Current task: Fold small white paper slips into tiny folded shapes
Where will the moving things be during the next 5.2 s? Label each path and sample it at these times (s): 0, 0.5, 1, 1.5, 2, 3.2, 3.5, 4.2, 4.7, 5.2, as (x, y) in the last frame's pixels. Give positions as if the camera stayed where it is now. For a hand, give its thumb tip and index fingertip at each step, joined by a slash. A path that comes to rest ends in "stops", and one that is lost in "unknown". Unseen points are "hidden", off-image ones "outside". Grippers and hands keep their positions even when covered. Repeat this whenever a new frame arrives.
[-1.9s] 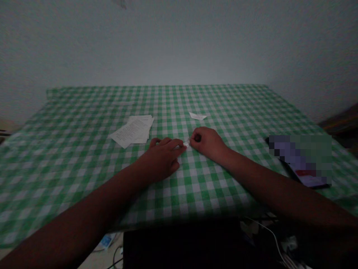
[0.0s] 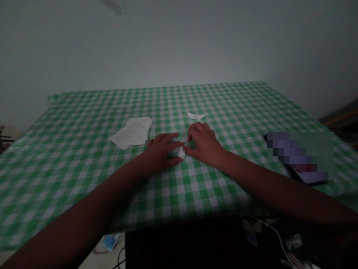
small folded white paper piece: (195, 117) (195, 117) (195, 117) (195, 117) (195, 117) (195, 117) (195, 117) (197, 116) (180, 138) (180, 140)
left hand: (179, 160)/(184, 145) (180, 160)/(183, 146) (179, 156)/(178, 153) (178, 157)/(182, 155) (182, 155)/(180, 154) (176, 154)/(179, 154) (178, 154)/(181, 151) (176, 149)/(180, 146) (175, 148)/(178, 147) (178, 152)/(181, 150)
right hand: (185, 147)/(189, 142) (188, 142)/(191, 138) (189, 147)/(187, 145) (184, 154)/(187, 152) (186, 152)/(189, 150) (185, 152)/(191, 151) (189, 137)/(189, 123) (193, 132)/(192, 124) (185, 147)/(182, 148) (180, 157)/(181, 155)

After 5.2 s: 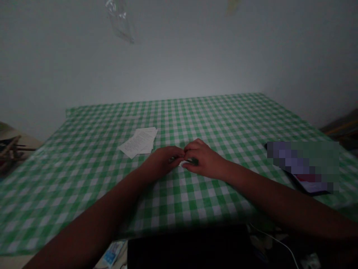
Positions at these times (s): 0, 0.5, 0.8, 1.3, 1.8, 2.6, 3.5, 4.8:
small folded white paper piece: (182, 160) (179, 151) (179, 151) (183, 155) stops
left hand: (182, 160)/(185, 158) (175, 157)/(183, 145) (180, 156)/(182, 149) (188, 165)/(185, 148) (186, 161)/(186, 145) (186, 162)/(181, 147) stops
right hand: (184, 165)/(185, 163) (190, 152)/(190, 155) (190, 151)/(192, 153) (190, 149)/(192, 152) (191, 146)/(194, 150) (190, 150)/(193, 152) stops

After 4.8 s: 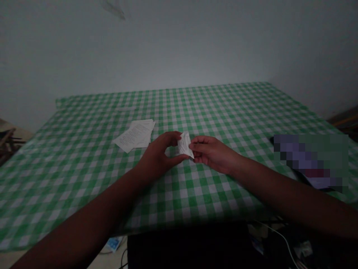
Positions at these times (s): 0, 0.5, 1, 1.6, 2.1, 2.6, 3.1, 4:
small folded white paper piece: (183, 148) (184, 147) (185, 146) (185, 147) (185, 156) (182, 151) (181, 148) (183, 147)
small folded white paper piece: (188, 145) (189, 143) (189, 143) (188, 146) (188, 157) (187, 149) (185, 146) (187, 146)
left hand: (187, 158)/(181, 140) (187, 159)/(183, 141) (185, 156)/(184, 139) (186, 156)/(185, 134) (180, 156)/(184, 144) (178, 153)/(180, 153) (178, 151)/(182, 148) (182, 151)/(183, 147)
right hand: (188, 146)/(191, 146) (189, 146)/(191, 141) (189, 147)/(185, 142) (189, 145)/(184, 142) (188, 151)/(185, 154) (188, 153)/(185, 152) (191, 151)/(186, 149) (188, 148)/(188, 146)

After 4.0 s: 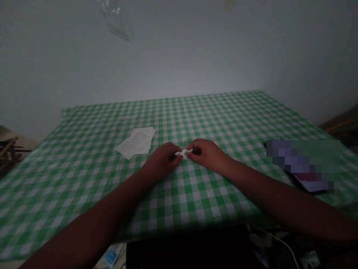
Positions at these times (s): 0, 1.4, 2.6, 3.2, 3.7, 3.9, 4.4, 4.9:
small folded white paper piece: (182, 154) (184, 158) (180, 130) (177, 119) stops
small folded white paper piece: (186, 152) (186, 157) (181, 131) (179, 118) stops
white printed paper slip: (133, 144) (133, 144) (133, 144) (132, 143) (137, 140) (144, 138) (168, 144) (174, 137)
left hand: (182, 157)/(183, 154) (180, 158)/(182, 159) (154, 142)/(152, 135) (151, 144)/(154, 144) (149, 141)/(153, 139) (156, 141)/(161, 136) (178, 152)/(180, 154) (174, 126)/(175, 123)
right hand: (187, 154)/(187, 153) (187, 160)/(184, 159) (189, 150)/(186, 138) (186, 160)/(181, 153) (186, 160)/(182, 154) (186, 159)/(181, 154) (189, 159)/(176, 155) (188, 158)/(177, 149)

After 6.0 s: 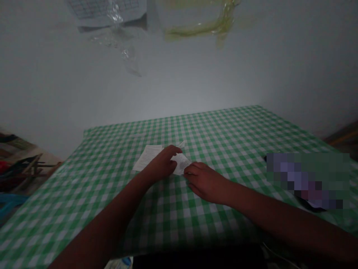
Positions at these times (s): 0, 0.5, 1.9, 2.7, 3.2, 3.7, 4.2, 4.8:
white printed paper slip: (180, 164) (184, 166) (187, 173) (186, 167) stops
left hand: (172, 164)/(182, 154) (186, 179)/(188, 180) (182, 178)/(190, 172) (181, 174)/(189, 170) (178, 172)/(181, 168) (179, 173)/(182, 166) (179, 173)/(183, 168) (180, 173)/(183, 169)
right hand: (189, 183)/(185, 181) (196, 173)/(191, 172) (193, 170)/(190, 165) (192, 173)/(189, 171) (191, 182)/(189, 180) (191, 182)/(186, 180) stops

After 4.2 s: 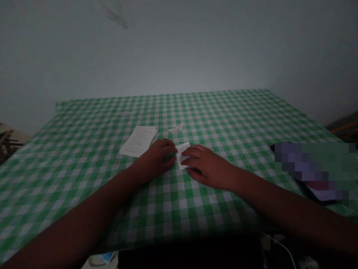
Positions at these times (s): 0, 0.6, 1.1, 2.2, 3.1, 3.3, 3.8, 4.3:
left hand: (174, 159)/(179, 154) (175, 159)/(179, 154) (175, 159)/(179, 154) (177, 160)/(178, 154) (177, 160)/(175, 148) (176, 161)/(175, 148) (176, 160)/(176, 146) (178, 160)/(178, 150)

